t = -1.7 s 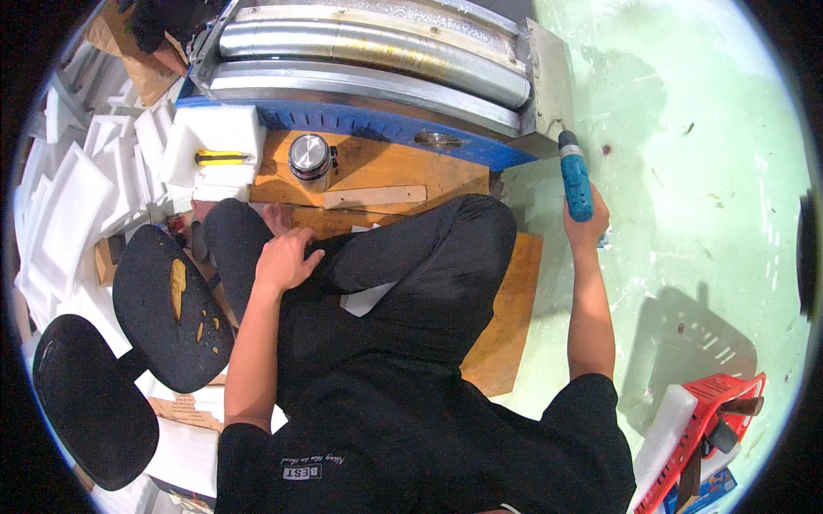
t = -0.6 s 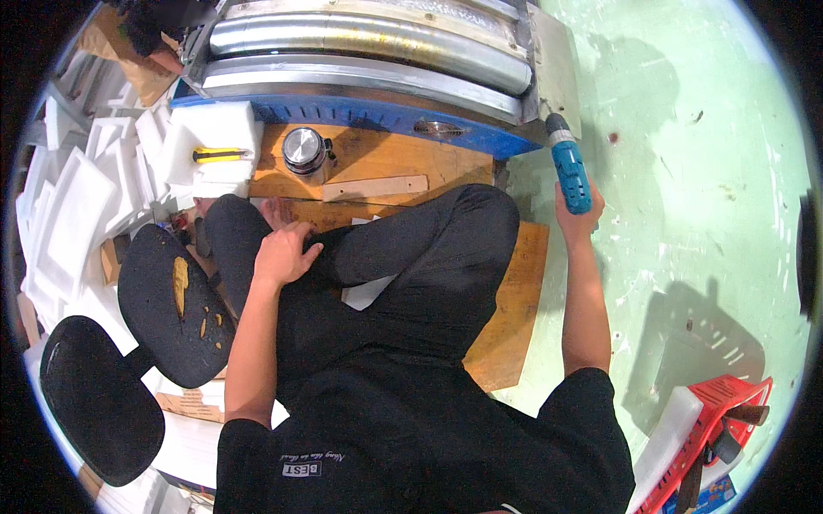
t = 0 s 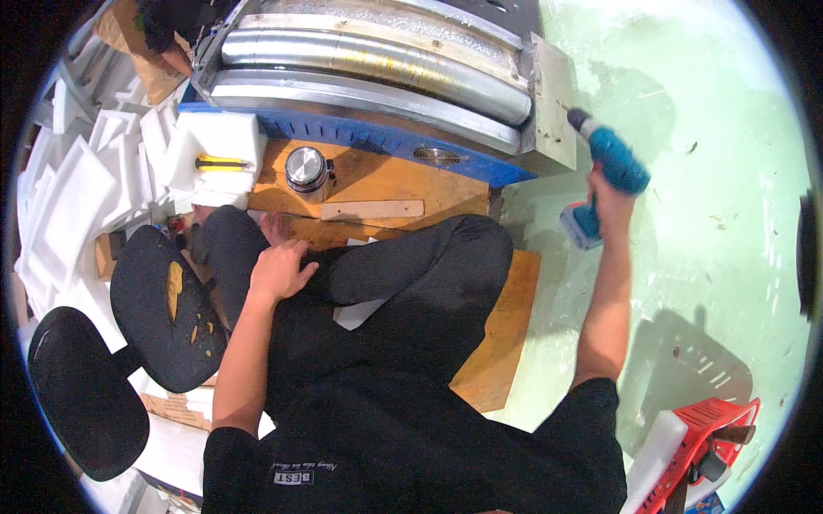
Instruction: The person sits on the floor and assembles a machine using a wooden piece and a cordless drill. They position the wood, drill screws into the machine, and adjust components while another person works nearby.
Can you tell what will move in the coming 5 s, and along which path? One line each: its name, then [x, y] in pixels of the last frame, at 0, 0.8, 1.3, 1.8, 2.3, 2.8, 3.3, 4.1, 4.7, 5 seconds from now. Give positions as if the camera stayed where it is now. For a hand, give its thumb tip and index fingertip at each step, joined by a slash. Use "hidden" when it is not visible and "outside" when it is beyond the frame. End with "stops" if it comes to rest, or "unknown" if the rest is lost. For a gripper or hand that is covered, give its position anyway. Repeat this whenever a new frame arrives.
teal cordless drill: [611, 164] [601, 46] [600, 46] [593, 29] [594, 32] [605, 51] [595, 221] [529, 244] [524, 288] [496, 329]
left hand: [313, 265]/[302, 251] [307, 256]/[295, 245] [305, 255]/[291, 248] [303, 254]/[292, 243] [299, 253]/[291, 238] [301, 255]/[290, 241] [307, 254]/[295, 245] [308, 257]/[298, 246] [301, 260]/[292, 247] [299, 259]/[290, 247]
right hand: [593, 170]/[596, 164] [592, 57]/[592, 52] [591, 57]/[590, 52] [590, 41]/[592, 39] [591, 45]/[592, 43] [595, 60]/[595, 57] [582, 214]/[579, 207] [524, 247]/[531, 245] [507, 300]/[529, 282] [487, 341]/[502, 315]

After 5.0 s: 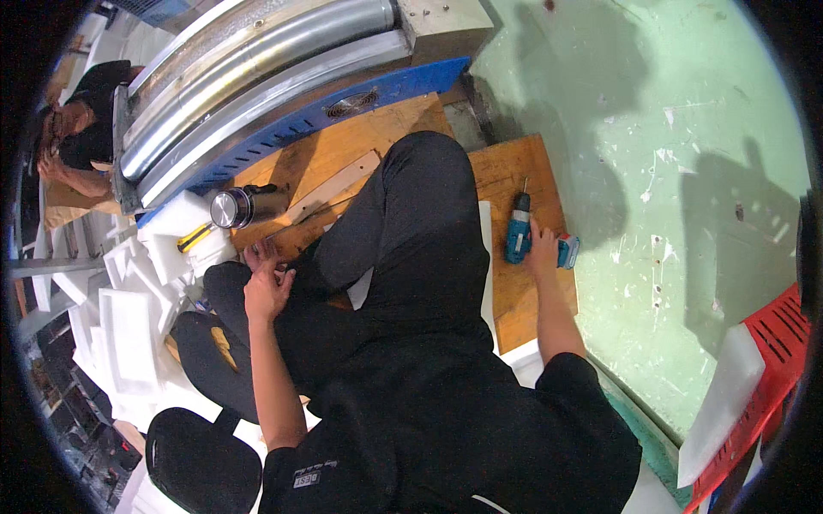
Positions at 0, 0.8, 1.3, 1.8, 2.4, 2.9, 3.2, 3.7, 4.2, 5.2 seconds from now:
left hand: [291, 272]/[280, 266] [288, 281]/[279, 273] [290, 278]/[280, 269] [289, 277]/[279, 266] [351, 215]/[353, 196] [444, 199]/[441, 159] [450, 192]/[444, 156] [455, 182]/[448, 147] [452, 189]/[444, 152] [445, 192]/[433, 153]
right hand: [530, 251]/[533, 217] [427, 103]/[436, 102] [471, 93]/[472, 91] [555, 60]/[548, 64] [489, 97]/[488, 101] [443, 147]/[449, 150] [442, 148]/[447, 152] [505, 70]/[497, 72] [456, 12]/[457, 4] outside

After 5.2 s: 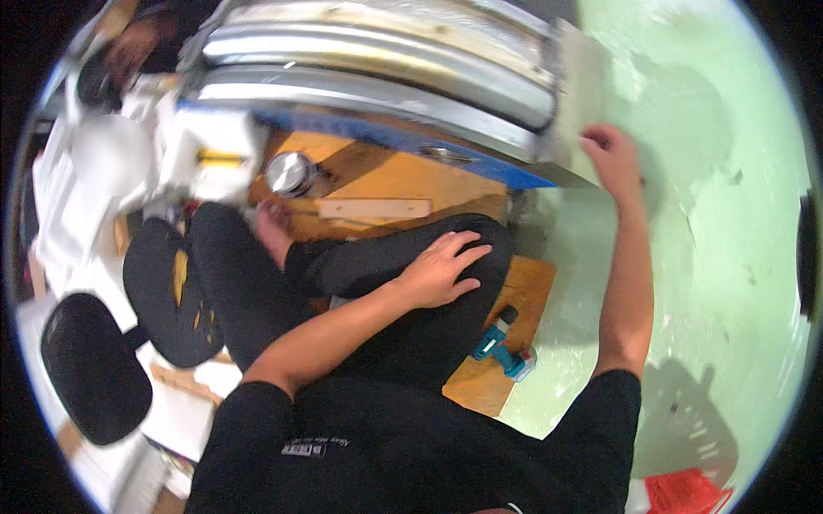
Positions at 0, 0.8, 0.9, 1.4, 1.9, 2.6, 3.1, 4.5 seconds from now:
left hand: [477, 283]/[489, 248] [178, 310]/[181, 303] [177, 308]/[176, 305] [170, 323]/[159, 315] [160, 320]/[153, 319] [177, 333]/[169, 335] [177, 336]/[168, 339] [178, 367]/[171, 367]
right hand: [586, 140]/[586, 136] [185, 345]/[172, 348] [185, 335]/[173, 337] [190, 302]/[188, 298] [191, 304]/[194, 300] [196, 310]/[191, 303] [193, 326]/[189, 314] [179, 356]/[175, 348]

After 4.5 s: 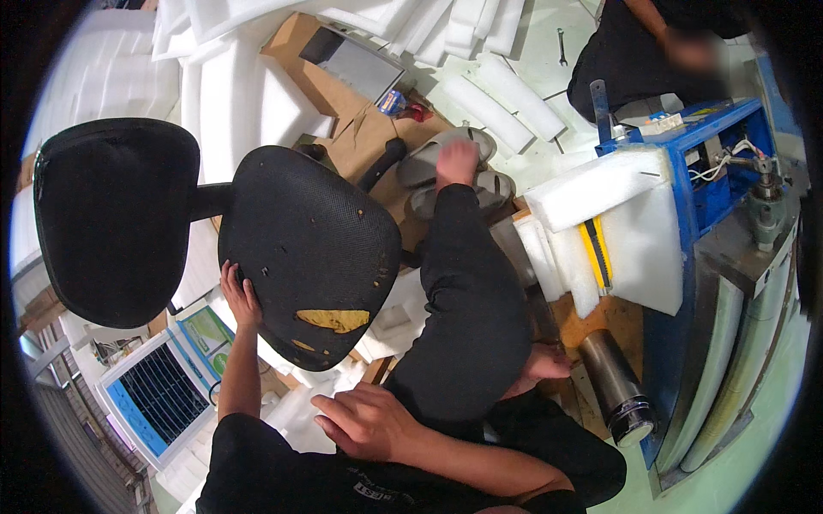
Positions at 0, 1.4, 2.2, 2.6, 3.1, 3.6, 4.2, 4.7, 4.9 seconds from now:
left hand: [245, 279]/[234, 264] [236, 300]/[227, 287] [227, 298]/[218, 285] [213, 301]/[213, 280] [381, 205]/[377, 206] [350, 182]/[345, 184] [396, 204]/[397, 206] [244, 268]/[235, 253] [260, 267]/[249, 249]
right hand: [322, 419]/[315, 397] [325, 417]/[318, 397] [319, 424]/[312, 404] [313, 418]/[312, 399] [344, 415]/[343, 392] [335, 407]/[329, 344] [331, 412]/[319, 381] [352, 395]/[341, 374] [369, 420]/[364, 405]

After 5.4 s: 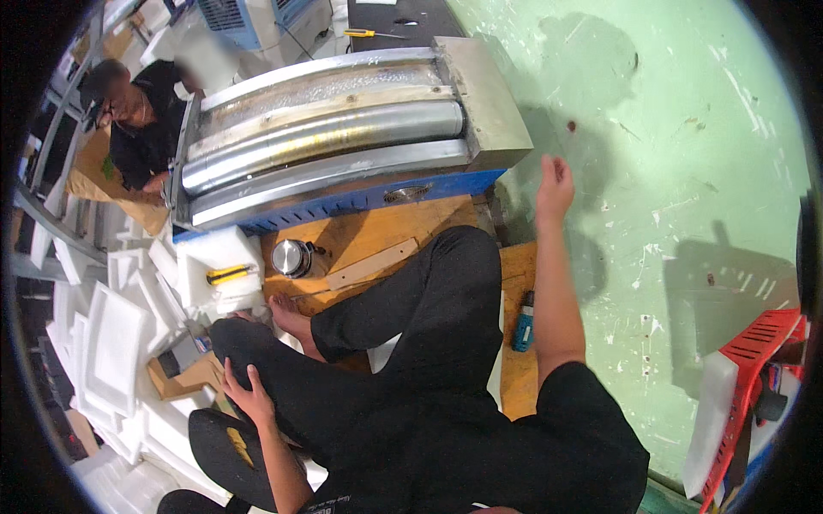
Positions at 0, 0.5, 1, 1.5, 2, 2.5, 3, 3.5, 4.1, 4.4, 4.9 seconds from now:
sheet metal end cover: [486, 99] [486, 99] [486, 99] [486, 99] [486, 99] [486, 99] [486, 99] [486, 99] [490, 99] [514, 103] [565, 115]
left hand: [249, 367]/[226, 359] [254, 359]/[230, 352] [264, 348]/[239, 339] [268, 346]/[241, 339] [266, 349]/[239, 342] [261, 350]/[237, 343] [528, 252]/[514, 220] [534, 197]/[513, 187] [536, 183]/[509, 171] [557, 196]/[533, 178] [539, 244]/[517, 203]
right hand: [546, 151]/[557, 152] [536, 136]/[536, 136] [522, 138]/[528, 138] [524, 139]/[530, 135] [529, 137]/[533, 137] [525, 141]/[528, 138] [528, 141]/[530, 139] [523, 66]/[519, 62] [479, 41]/[478, 42] [506, 41]/[509, 43] [607, 43]/[606, 51]

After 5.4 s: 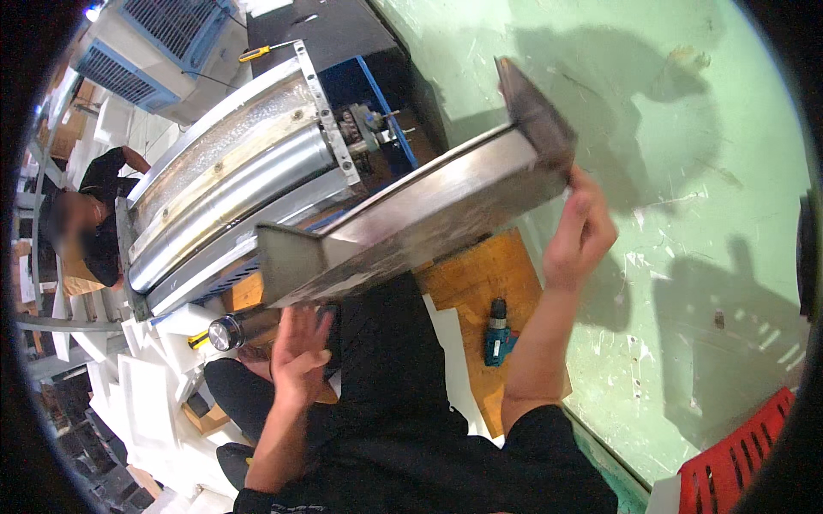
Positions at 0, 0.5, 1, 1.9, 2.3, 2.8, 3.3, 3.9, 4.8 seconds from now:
sheet metal end cover: [424, 212] [404, 255] [350, 287] [227, 472] [254, 497] [246, 479] [237, 485] stops
left hand: [322, 364]/[292, 295] [295, 384]/[249, 311] [279, 417]/[247, 374] [283, 502]/[264, 498] outside [289, 505]/[278, 508] [278, 463]/[262, 457] [250, 396]/[241, 382] [261, 356]/[260, 346]
right hand: [575, 188]/[567, 169] [521, 274]/[511, 266] [495, 288]/[499, 297] [214, 441]/[197, 428] [240, 456]/[227, 451] [262, 459]/[244, 456] [242, 411]/[230, 403] [527, 304]/[534, 300] [371, 332]/[373, 296]

